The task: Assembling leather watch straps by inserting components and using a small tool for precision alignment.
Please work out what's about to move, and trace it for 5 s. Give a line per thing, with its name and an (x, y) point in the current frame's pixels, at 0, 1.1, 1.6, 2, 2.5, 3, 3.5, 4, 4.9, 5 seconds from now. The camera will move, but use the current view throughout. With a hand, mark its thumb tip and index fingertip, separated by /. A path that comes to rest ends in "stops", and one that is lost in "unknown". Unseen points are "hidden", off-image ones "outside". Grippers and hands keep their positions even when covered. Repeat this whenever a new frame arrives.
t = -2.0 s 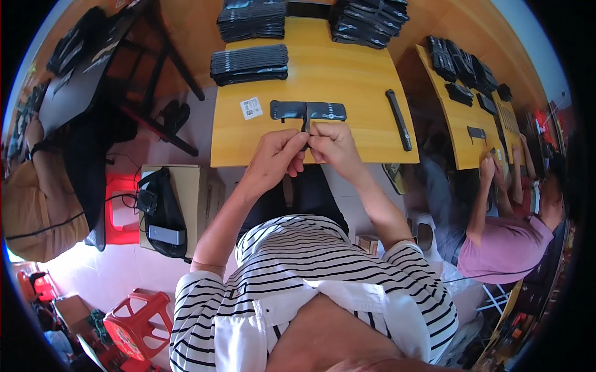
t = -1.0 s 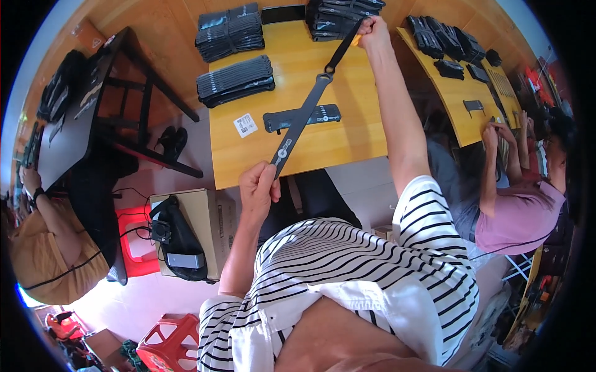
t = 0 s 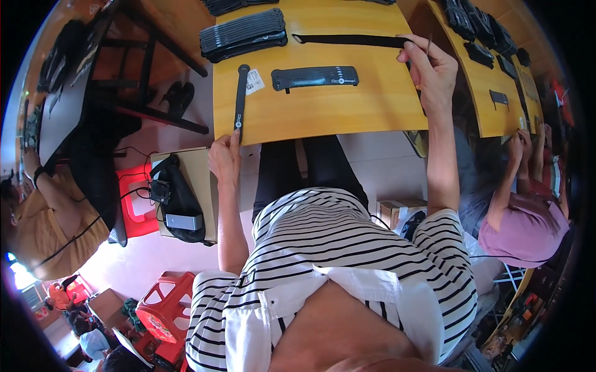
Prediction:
yellow-handled pick tool: (424, 58) (381, 135) (371, 91) (371, 83) (369, 85) (369, 84) stops
black strap with white logo: (352, 40) (312, 122) (314, 93) (316, 86) stops
left hand: (235, 130)/(234, 146) (282, 113)/(292, 110) (276, 92)/(275, 91) (278, 87)/(277, 88) (279, 87)/(276, 89) (279, 87)/(275, 90) (279, 87)/(274, 90) (279, 87)/(274, 89) (279, 86)/(271, 87) (278, 85)/(270, 86)
right hand: (409, 46)/(402, 35) (362, 126)/(358, 122) (354, 91)/(356, 93) (356, 83)/(360, 87) stops

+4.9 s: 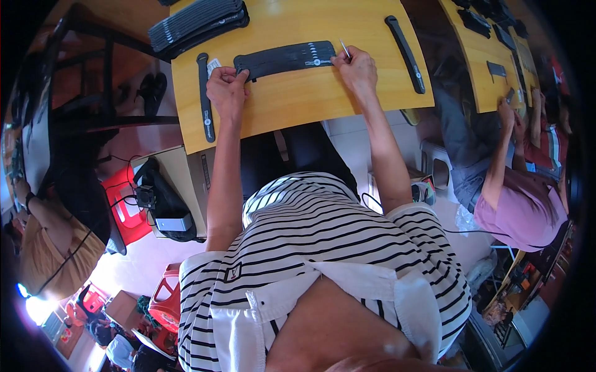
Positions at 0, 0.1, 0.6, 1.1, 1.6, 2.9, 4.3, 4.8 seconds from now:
yellow-handled pick tool: (347, 54) (348, 53) (354, 31) (351, 45) (363, 43) (301, 137) hidden hidden
thin stack of black straps: (205, 98) (205, 98) (205, 98) (205, 98) (205, 98) (202, 113) (203, 131) (205, 131)
left hand: (246, 71)/(237, 74) (245, 70)/(236, 73) (263, 58)/(240, 45) (293, 65)/(266, 39) (231, 100)/(200, 87) (225, 111)/(239, 106) (243, 111)/(239, 105) (250, 106)/(240, 100)
right hand: (334, 59)/(341, 62) (334, 58)/(341, 60) (345, 34)/(348, 35) (320, 28)/(328, 27) (359, 46)/(363, 43) (283, 106)/(269, 101) (288, 129)/(260, 111) (285, 122)/(262, 101)

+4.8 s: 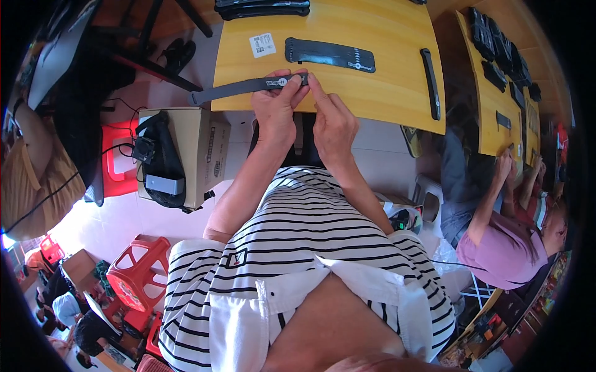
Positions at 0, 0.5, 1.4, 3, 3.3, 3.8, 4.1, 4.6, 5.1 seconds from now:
yellow-handled pick tool: hidden hidden hidden hidden hidden (332, 112) (348, 115) (369, 120) (457, 53)
thin stack of black straps: (250, 86) (245, 67) (254, 58) (258, 73) (274, 88) (305, 104) (317, 98) (337, 98) (313, 98)
black strap with white logo: hidden hidden hidden hidden hidden hidden hidden (365, 82) (435, 27)
left hand: (298, 78)/(288, 71) (298, 77)/(292, 69) (294, 87)/(292, 81) (277, 101)/(273, 121) (281, 117)/(272, 140) (310, 110)/(303, 132) (312, 108)/(305, 133) (325, 96)/(314, 124) (249, 116)/(246, 144)
right hand: (321, 105)/(312, 77) (332, 98)/(315, 76) (322, 102)/(307, 90) (301, 110)/(286, 103) (288, 130)/(289, 132) (320, 112)/(325, 127) (318, 113)/(322, 126) (389, 76)/(392, 96) (475, 49)/(474, 55)

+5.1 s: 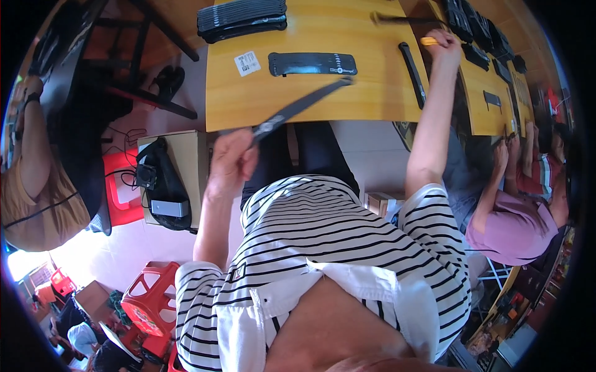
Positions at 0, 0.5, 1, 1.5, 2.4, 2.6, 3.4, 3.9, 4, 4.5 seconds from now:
yellow-handled pick tool: (433, 41) (435, 63) hidden hidden (376, 96) (370, 81) (368, 77) stops
thin stack of black straps: (298, 106) (229, 86) stops
black strap with white logo: (408, 20) (396, 34) (359, 34) (276, 102) (313, 83) (312, 77) stops
left hand: (242, 131)/(243, 157) (222, 113)/(240, 131) (239, 123)/(248, 141) (266, 89)/(283, 88) (274, 81)/(277, 80) (276, 76)/(276, 76) (275, 72)/(272, 74) stops
right hand: (449, 33)/(450, 39) (448, 35)/(448, 50) (386, 72)/(383, 65) (343, 117)/(340, 101) (360, 83)/(360, 85) (356, 78)/(357, 80) stops

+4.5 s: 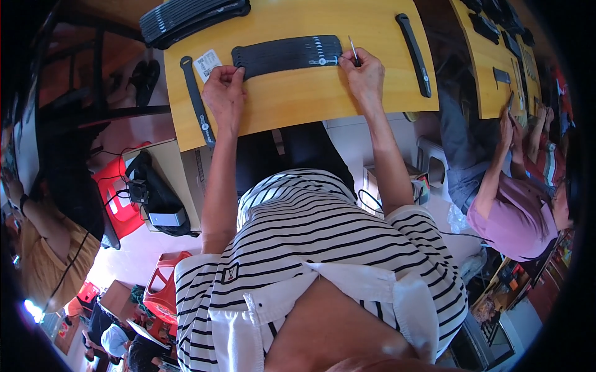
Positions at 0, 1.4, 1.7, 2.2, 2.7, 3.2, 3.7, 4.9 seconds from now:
yellow-handled pick tool: (356, 58) (354, 54) (352, 50) (349, 17) (351, 35) (341, 33) (342, 32) (278, 154)
thin stack of black straps: (197, 101) (197, 101) (197, 101) (197, 101) (197, 101) (197, 101) (197, 101) (198, 141)
left hand: (242, 69)/(238, 72) (242, 65)/(236, 68) (240, 64)/(231, 66) (272, 49)/(251, 32) (297, 52)/(272, 26) (297, 52)/(271, 26) (247, 81)/(211, 61) (222, 129)/(236, 119)
right hand: (342, 58)/(345, 59) (344, 57)/(346, 57) (343, 53)/(346, 54) (344, 20)/(350, 23) (320, 23)/(328, 20) (306, 20)/(316, 16) (309, 19)/(317, 16) (256, 128)/(250, 123)

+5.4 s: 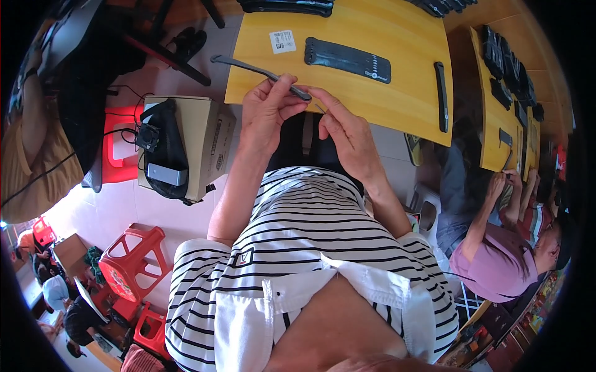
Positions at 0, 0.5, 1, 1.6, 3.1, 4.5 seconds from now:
thin stack of black straps: (263, 72) (259, 70) (255, 71) (261, 86) (259, 86) (257, 71)
left hand: (283, 76)/(294, 80) (289, 77)/(295, 81) (292, 79)/(294, 81) (300, 88)/(303, 84) (309, 80)/(303, 72) (310, 96)/(303, 93)
right hand: (327, 117)/(314, 91) (329, 118)/(315, 90) (328, 120)/(316, 94) (332, 122)/(317, 95) (329, 106)/(328, 82) (328, 112)/(321, 95)

